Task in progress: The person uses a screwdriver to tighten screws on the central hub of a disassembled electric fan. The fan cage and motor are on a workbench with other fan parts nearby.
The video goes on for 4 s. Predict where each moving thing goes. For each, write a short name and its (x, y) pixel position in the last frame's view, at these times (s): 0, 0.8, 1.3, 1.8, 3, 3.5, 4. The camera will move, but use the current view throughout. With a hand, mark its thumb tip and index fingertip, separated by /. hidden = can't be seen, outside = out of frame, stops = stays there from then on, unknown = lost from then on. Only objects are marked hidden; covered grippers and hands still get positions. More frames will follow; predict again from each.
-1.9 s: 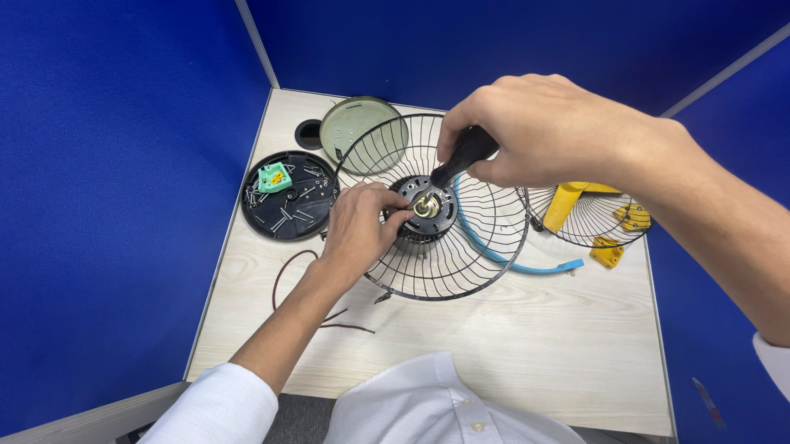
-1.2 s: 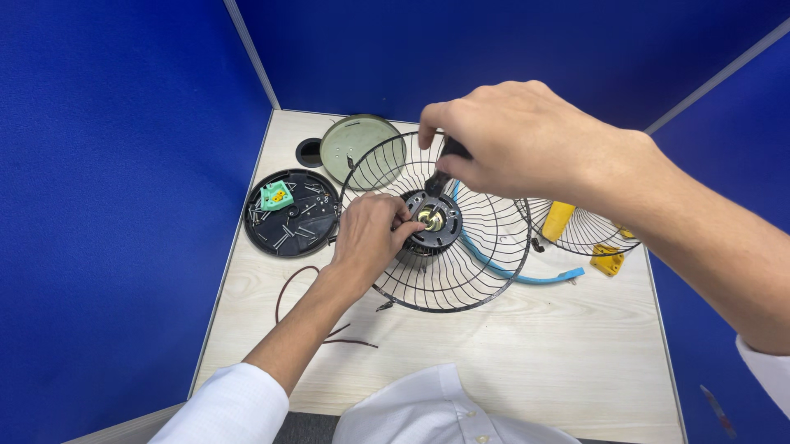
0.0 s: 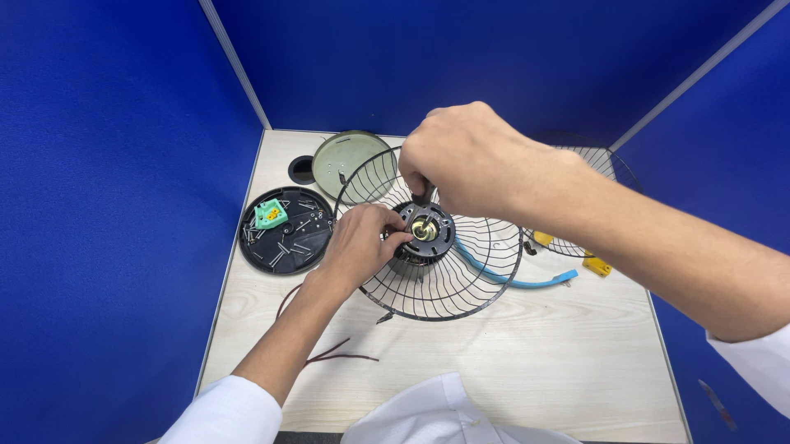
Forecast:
black-handled screwdriver: (422, 195) (418, 195) (425, 176) (420, 170) (411, 196) (403, 192) (426, 186)
right hand: (432, 186)/(412, 179) (414, 156)/(365, 107) (432, 110)/(431, 101) (388, 143)/(415, 187) (391, 165)/(405, 166) (390, 190)/(373, 137) (411, 169)/(415, 174)

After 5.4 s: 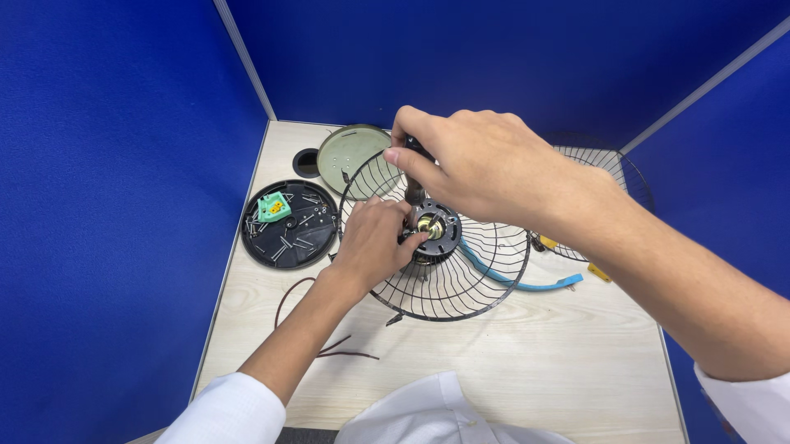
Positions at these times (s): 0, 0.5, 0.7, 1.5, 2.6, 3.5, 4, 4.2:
right hand: (396, 158)/(415, 153) (400, 153)/(427, 132) (398, 164)/(413, 131) (414, 144)/(424, 113) (431, 81)/(410, 138) (443, 198)/(429, 181) (398, 155)/(404, 146) (406, 159)/(404, 140)

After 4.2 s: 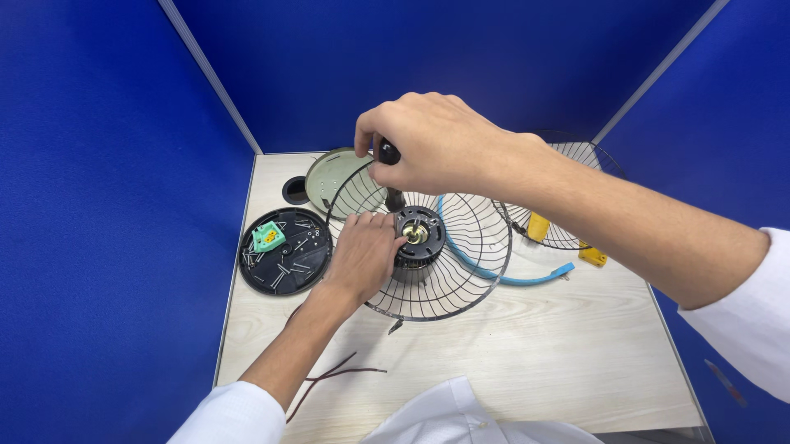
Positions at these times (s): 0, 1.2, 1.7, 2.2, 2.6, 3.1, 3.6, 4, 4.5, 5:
black-handled screwdriver: (394, 192) (473, 192) (396, 227) (379, 226) (384, 224) (376, 221) (376, 222) (376, 222) (380, 220) (383, 216)
left hand: (403, 238)/(391, 227) (407, 264)/(389, 225) (359, 247)/(326, 241) (354, 242)/(296, 220) (406, 270)/(403, 261) (410, 263)/(396, 252) (406, 263)/(395, 243) (405, 264)/(395, 248) (399, 257)/(396, 248) (402, 257)/(395, 246)
right hand: (380, 169)/(377, 152) (451, 220)/(446, 221) (409, 240)/(421, 232) (409, 238)/(414, 235) (418, 240)/(420, 233) (398, 240)/(407, 230) (400, 249)/(408, 237) (401, 247)/(408, 234) (400, 240)/(408, 230) (401, 247)/(415, 232)

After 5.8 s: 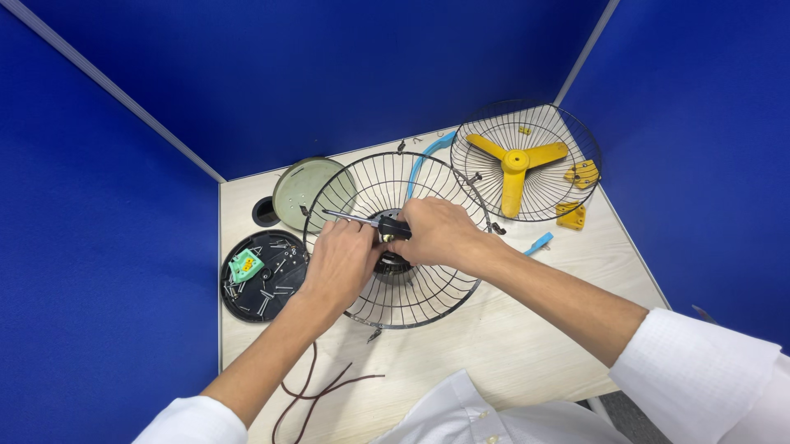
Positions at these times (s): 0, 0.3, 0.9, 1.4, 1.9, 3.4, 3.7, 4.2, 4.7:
black-handled screwdriver: (384, 226) (389, 230) (383, 232) (382, 233) (451, 201) (415, 190) (411, 191) (402, 194) (389, 200)
left hand: (378, 247)/(369, 243) (376, 251)/(368, 246) (378, 247)/(367, 257) (368, 238)/(366, 255) (363, 233)/(367, 241) (390, 243)/(385, 236) stops
right hand: (393, 253)/(412, 248) (399, 261)/(415, 260) (392, 263)/(398, 261) (381, 253)/(385, 253) (435, 228)/(436, 225) (417, 149)/(419, 152) (407, 154)/(411, 155) (392, 163)/(396, 160) (382, 177)/(384, 167)

